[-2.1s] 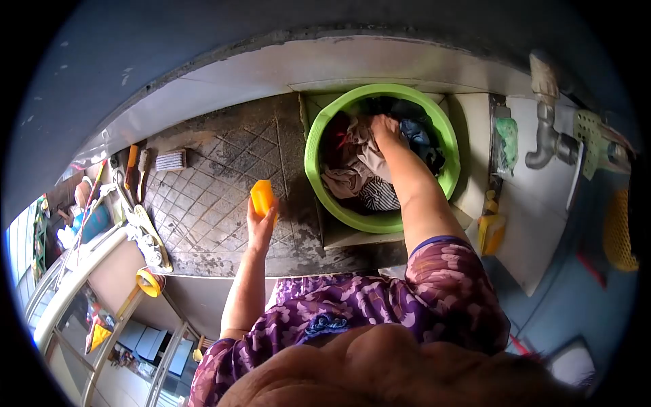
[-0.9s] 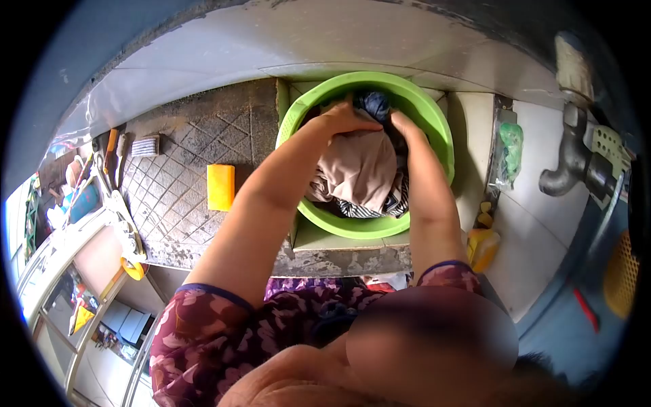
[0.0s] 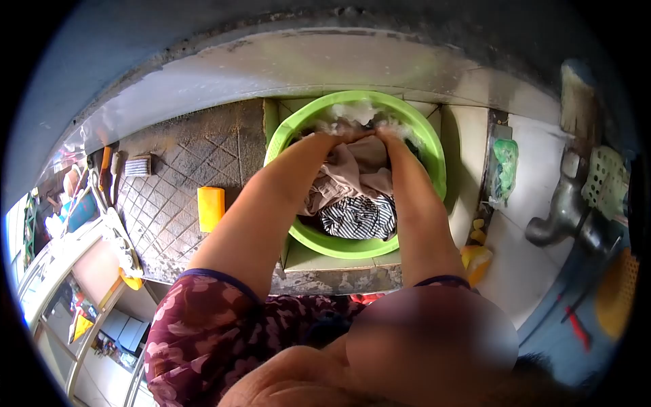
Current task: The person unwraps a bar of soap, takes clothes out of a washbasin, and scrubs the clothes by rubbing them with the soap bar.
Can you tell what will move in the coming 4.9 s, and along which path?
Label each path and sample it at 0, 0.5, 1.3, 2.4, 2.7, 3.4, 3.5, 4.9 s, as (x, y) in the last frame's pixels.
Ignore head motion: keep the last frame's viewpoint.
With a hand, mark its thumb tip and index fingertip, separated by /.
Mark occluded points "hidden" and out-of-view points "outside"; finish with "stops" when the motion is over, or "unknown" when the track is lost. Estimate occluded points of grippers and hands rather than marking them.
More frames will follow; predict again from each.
beige shirt: (351, 171) (292, 197) (347, 179) (337, 202) (293, 205) (331, 192) (295, 167) (342, 168)
bundle of dark wet clothes: (358, 198) (357, 185) (359, 177) (355, 174) (352, 191) (376, 175) (381, 181) (368, 187)
left hand: (374, 139)/(360, 124) (332, 249)/(326, 211) (361, 138)/(344, 123) (355, 160)/(345, 136) (340, 169)/(314, 141) (359, 176)/(363, 144) (361, 199)/(364, 150) (333, 242)/(328, 195)
right hand: (367, 121)/(373, 117) (336, 225)/(349, 208) (366, 120)/(373, 131) (361, 133)/(373, 140) (392, 181)/(418, 161) (390, 165)/(396, 158) (394, 179)/(399, 168) (338, 214)/(354, 197)

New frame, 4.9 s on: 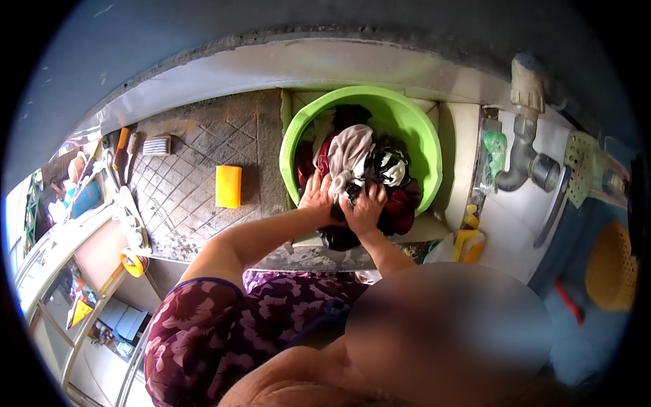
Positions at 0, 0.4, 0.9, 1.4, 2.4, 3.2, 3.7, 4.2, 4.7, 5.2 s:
beige shirt: (349, 156) (352, 115) (351, 128) (359, 130) (360, 278) (361, 353) outside outside outside (346, 260)
bundle of dark wet clothes: (371, 173) (361, 171) (360, 180) (372, 164) (338, 320) stops
left hand: (338, 222)/(335, 179) (351, 169)/(348, 141) (347, 183)/(336, 160) (362, 197)/(351, 165) (425, 380)/(483, 367) (398, 405)/(449, 334) (319, 267)/(302, 212) unknown
right hand: (343, 195)/(358, 182) (357, 132)/(372, 134) (380, 134)/(387, 148) (372, 163)/(375, 160) (377, 198)/(377, 181) (404, 263)/(413, 248) unknown

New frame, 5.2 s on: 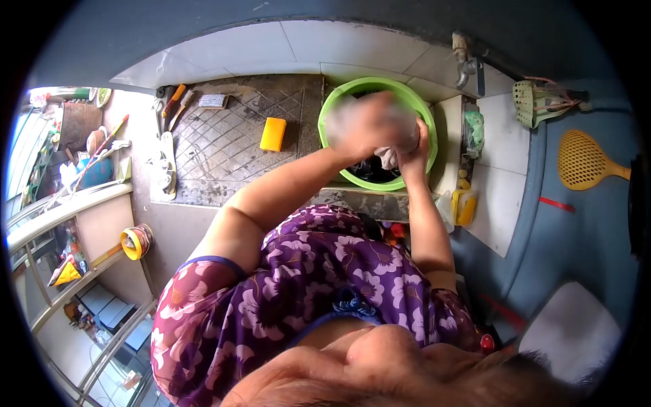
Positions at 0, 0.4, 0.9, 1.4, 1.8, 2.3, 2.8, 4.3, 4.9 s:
beige shirt: (378, 130) (376, 151) (390, 137) (380, 124) (379, 135) (386, 123) (396, 126) (327, 128) (357, 111)
left hand: (389, 130)/(381, 91) (376, 123)/(393, 132) (380, 117)/(403, 121) (378, 142)/(376, 127) (360, 127)/(355, 121) (368, 99)/(384, 101) (398, 152)/(398, 144) (299, 170)/(302, 164) (292, 78)/(290, 71)
right hand: (390, 135)/(412, 117) (371, 183)/(380, 148) (422, 117)/(396, 102) (378, 108)/(392, 95) (393, 104)/(401, 97) (419, 118)/(426, 108) (391, 114)/(388, 108) (393, 107)/(399, 94) (505, 124)/(514, 113)

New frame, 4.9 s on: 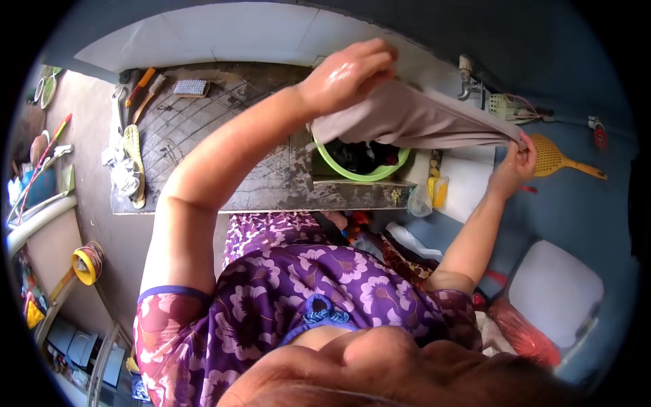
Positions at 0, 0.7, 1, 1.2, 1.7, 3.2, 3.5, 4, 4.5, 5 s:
yellow soap bar: (262, 128) (262, 128) (261, 129) (270, 123) (259, 116) (466, 123) (503, 132) (323, 135) (299, 122) (260, 101)
beige shirt: (412, 117) (301, 124) (306, 126) (311, 124) (313, 124) (313, 137) (303, 137) (285, 141) (287, 146) (282, 145)
left hand: (384, 79)/(388, 73) (248, 121)/(250, 106) (265, 150)/(252, 129) (272, 142)/(255, 117) (263, 123)/(249, 116) (263, 173)/(261, 161) (244, 171)/(239, 150) (228, 157)/(226, 155) (262, 181)/(263, 170) (248, 190)/(247, 182)
right hand: (513, 141)/(521, 135) (282, 170)/(278, 160) (270, 117)/(272, 106) (286, 114)/(288, 107) (274, 111)/(278, 105) (473, 115)/(474, 105) (497, 129)/(496, 105) (315, 142)/(296, 125) (292, 129)/(284, 117) (249, 115)/(246, 104)

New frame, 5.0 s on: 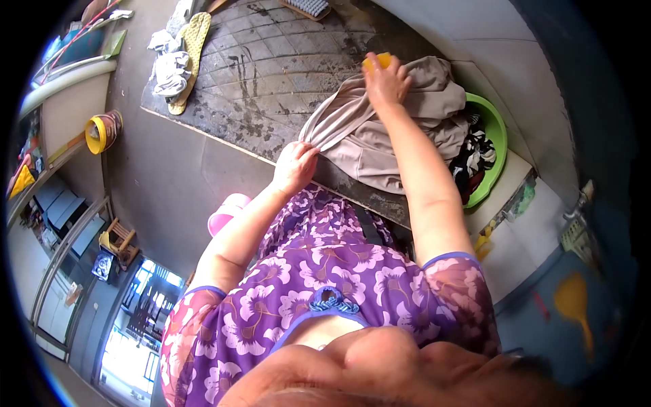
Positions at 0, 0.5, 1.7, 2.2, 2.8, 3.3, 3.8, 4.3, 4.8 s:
yellow soap bar: (377, 63) (405, 65) (578, 287) outside (281, 85) (441, 77) (458, 75) (459, 91) (440, 67)
beige shirt: (376, 127) (388, 128) (547, 167) (543, 313) (364, 82) (394, 93) (387, 98) (355, 105) (371, 100)
left hand: (313, 158)/(317, 149) (345, 177)/(350, 171) (605, 168)/(630, 178) unknown
right hand: (358, 72)/(362, 58) (392, 69)/(399, 56) (613, 276)/(619, 246) outside (272, 88)/(278, 67) (440, 76)/(441, 75) (448, 76)/(453, 68) (451, 92)/(457, 82) (431, 70)/(437, 59)

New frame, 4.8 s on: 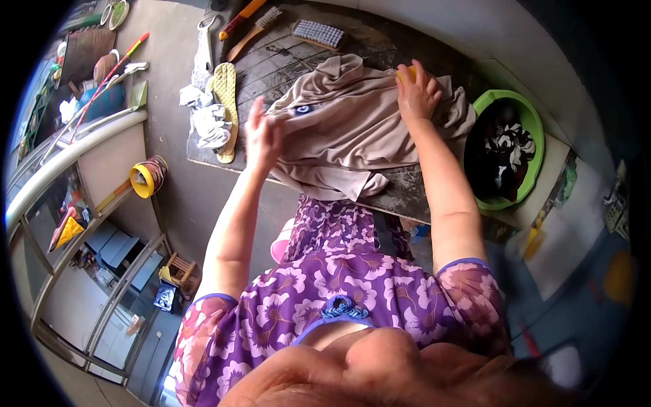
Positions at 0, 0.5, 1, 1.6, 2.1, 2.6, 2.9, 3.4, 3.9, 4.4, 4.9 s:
yellow soap bar: (407, 74) (366, 61) (327, 109) (345, 101) (433, 104) (428, 83) (418, 116) (406, 105) (324, 115) (356, 91) (356, 91)
beige shirt: (351, 127) (349, 133) (360, 125) (336, 127) (359, 120) (334, 123) (327, 127) (308, 124) (330, 133) (333, 126) (333, 124)
bunch of white socks and yellow insoles: (213, 114) (213, 114) (213, 114) (213, 114) (213, 114) (213, 114) (213, 114) (213, 114) (213, 114) (215, 117) (220, 48)
left hand: (279, 121)/(275, 114) (309, 154)/(291, 152) (335, 164)/(334, 149) (325, 151)/(291, 129) (299, 155)/(303, 141) (374, 145)/(381, 121) (330, 158)/(327, 147) (356, 134)/(360, 106) (237, 144)/(200, 119) (235, 129)/(201, 114) (197, 46)/(204, 45)
right hand: (400, 80)/(401, 67) (361, 69)/(359, 55) (329, 119)/(312, 111) (338, 99)/(342, 90) (422, 106)/(427, 95) (425, 83)/(429, 74) (413, 112)/(420, 101) (409, 85)/(404, 72) (320, 126)/(313, 109) (348, 99)/(349, 85) (347, 100)/(347, 87)

